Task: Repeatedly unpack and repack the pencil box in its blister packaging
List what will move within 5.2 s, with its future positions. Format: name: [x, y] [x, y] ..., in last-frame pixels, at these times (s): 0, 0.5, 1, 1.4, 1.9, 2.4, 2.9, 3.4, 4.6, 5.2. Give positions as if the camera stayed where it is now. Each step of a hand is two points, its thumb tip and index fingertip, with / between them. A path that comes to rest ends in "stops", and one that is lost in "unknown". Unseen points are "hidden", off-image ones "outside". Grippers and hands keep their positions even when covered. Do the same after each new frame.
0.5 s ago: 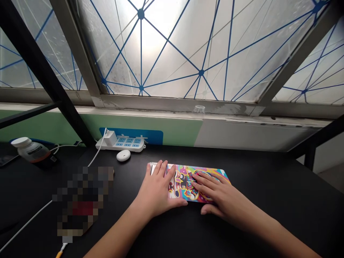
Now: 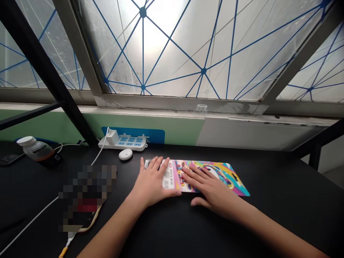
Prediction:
colorful cartoon pencil box: hidden [178, 174] [163, 169] [163, 169] [168, 168] [172, 165] [176, 176] [180, 210] [191, 204] [178, 204]
clear plastic blister tray: hidden [179, 175] [164, 170] [164, 170] [170, 167] [174, 166] stops
printed cardboard backing card: [203, 178] [231, 177] [252, 183] [181, 212] [174, 191] stops
left hand: [181, 193]/[169, 159] [186, 185]/[182, 163] [169, 173]/[169, 160] [171, 169]/[174, 163] [169, 175]/[165, 158] [164, 184]/[162, 155] [157, 172]/[157, 163] [155, 221]/[154, 187] [159, 212]/[156, 193] [155, 214]/[148, 178]
right hand: [192, 204]/[182, 175] [203, 194]/[194, 173] [236, 182]/[221, 169] [156, 249]/[145, 217] [179, 174]/[175, 172] [184, 170]/[186, 159] [205, 179]/[202, 170] [208, 226]/[201, 205] [221, 209]/[214, 192] [179, 191]/[180, 186]

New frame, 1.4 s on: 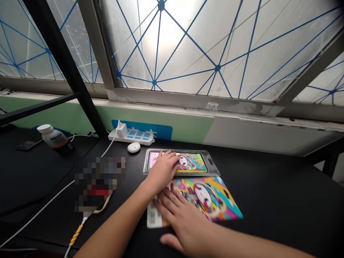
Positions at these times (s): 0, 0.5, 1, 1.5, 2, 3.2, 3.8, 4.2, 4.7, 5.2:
colorful cartoon pencil box: [178, 162] [180, 162] [182, 160] [191, 167] [190, 201] [200, 197] [188, 195] stops
printed cardboard backing card: [193, 202] [189, 182] stops
left hand: [178, 164]/[181, 159] [177, 170]/[173, 153] [171, 178]/[170, 150] [167, 166]/[167, 157] [162, 212]/[163, 180] [167, 203]/[164, 186] [162, 205]/[157, 171] [160, 201]/[158, 171] [148, 191]/[153, 176] [153, 192]/[153, 176]
right hand: [164, 236]/[154, 206] [187, 169]/[183, 167] [191, 167]/[194, 157] [214, 176]/[212, 166] [214, 221]/[208, 200] [228, 206]/[222, 189] [187, 186]/[187, 182] [189, 182]/[188, 181] [202, 224]/[199, 211] [226, 214]/[220, 189]

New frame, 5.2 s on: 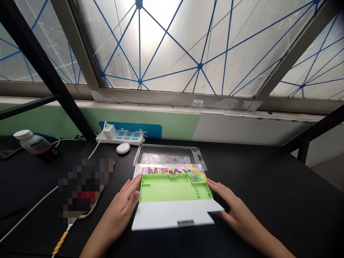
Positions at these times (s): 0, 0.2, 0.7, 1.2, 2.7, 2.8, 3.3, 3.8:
colorful cartoon pencil box: [175, 191] [175, 189] [177, 161] [168, 159] [160, 155] [160, 155] [159, 160] [159, 165]
clear plastic blister tray: [170, 157] [170, 157] [170, 157] [170, 157] [170, 157] [170, 157] [165, 167] [164, 172]
printed cardboard backing card: [170, 173] [170, 173] [170, 173] [170, 173] [183, 197] [184, 197] [203, 190] [216, 181]
left hand: [140, 191]/[142, 175] [134, 194]/[140, 172] [157, 172]/[146, 148] [152, 161]/[148, 151] [157, 153]/[158, 150] [157, 152]/[158, 152] [163, 155]/[156, 160] [166, 162]/[163, 152]
right hand: [212, 204]/[206, 182] [209, 197]/[205, 181] [207, 174]/[205, 159] [193, 166]/[189, 159] [184, 183]/[187, 178] [183, 180]/[188, 178] [198, 170]/[205, 171] [199, 163]/[200, 166]

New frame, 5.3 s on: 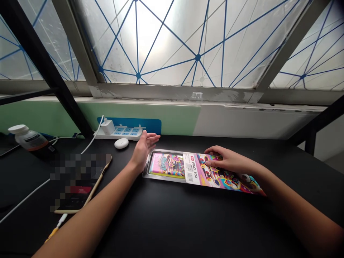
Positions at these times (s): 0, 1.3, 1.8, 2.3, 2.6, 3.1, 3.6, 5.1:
colorful cartoon pencil box: [175, 166] [183, 162] [182, 161] [180, 164] hidden hidden hidden [169, 155]
clear plastic blister tray: [176, 168] [183, 163] [182, 162] [180, 165] hidden hidden hidden [172, 156]
printed cardboard backing card: [223, 173] [185, 173] [183, 169] [180, 157] [177, 162] [177, 159] [202, 162] [171, 182]
left hand: [144, 129]/[155, 134] [185, 179]/[178, 163] [174, 172]/[179, 149] [176, 166]/[173, 148] [177, 178]/[175, 163] [176, 179]/[171, 146] [174, 163]/[170, 144] unknown
right hand: [206, 162]/[204, 154] [202, 173]/[197, 172] [198, 171]/[196, 149] [195, 171]/[194, 154] [193, 173]/[187, 164] [189, 189]/[180, 163] [184, 181]/[180, 153] [161, 176]/[164, 180]

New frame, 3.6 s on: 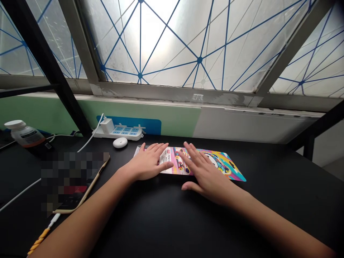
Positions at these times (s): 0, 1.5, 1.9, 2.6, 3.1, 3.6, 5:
colorful cartoon pencil box: hidden [168, 156] [168, 155] [168, 156] [175, 155] [168, 195] [178, 194]
clear plastic blister tray: hidden [171, 157] [168, 156] [171, 164] stops
printed cardboard backing card: [201, 163] [169, 184] stops
right hand: [182, 183]/[179, 153] [159, 177]/[163, 181] [175, 163]/[175, 150] [175, 164]/[180, 149] [186, 164]/[186, 154] [195, 222]/[190, 195] [201, 185]/[200, 176]

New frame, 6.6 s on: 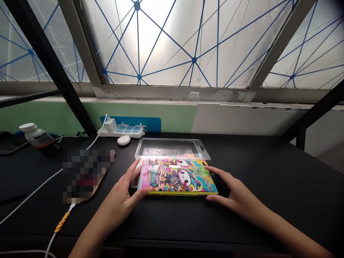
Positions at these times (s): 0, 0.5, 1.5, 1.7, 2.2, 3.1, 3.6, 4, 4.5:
colorful cartoon pencil box: [177, 178] [172, 146] [162, 148] [162, 148] [162, 148] [163, 158] [163, 158] [163, 158] [167, 160]
clear plastic blister tray: [172, 148] [172, 148] [172, 148] [172, 148] [172, 148] [172, 156] [172, 156] [172, 156] [179, 156]
printed cardboard backing card: [172, 165] [172, 165] [175, 176] [189, 180] [191, 188] [235, 167] [236, 166] [244, 164] [236, 170]
left hand: [145, 185]/[138, 159] [158, 149]/[149, 134] [168, 146]/[162, 137] [167, 145]/[161, 137] [168, 147]/[165, 138] [180, 159]/[176, 146] [180, 159]/[176, 147] [180, 160]/[177, 147] [185, 160]/[181, 150]
right hand: [210, 194]/[207, 166] [192, 153]/[191, 142] [184, 188]/[179, 179] [189, 169]/[191, 170] [190, 164]/[197, 163] [208, 153]/[212, 157] [207, 151]/[210, 154] [213, 151]/[216, 152] [204, 153]/[208, 157]

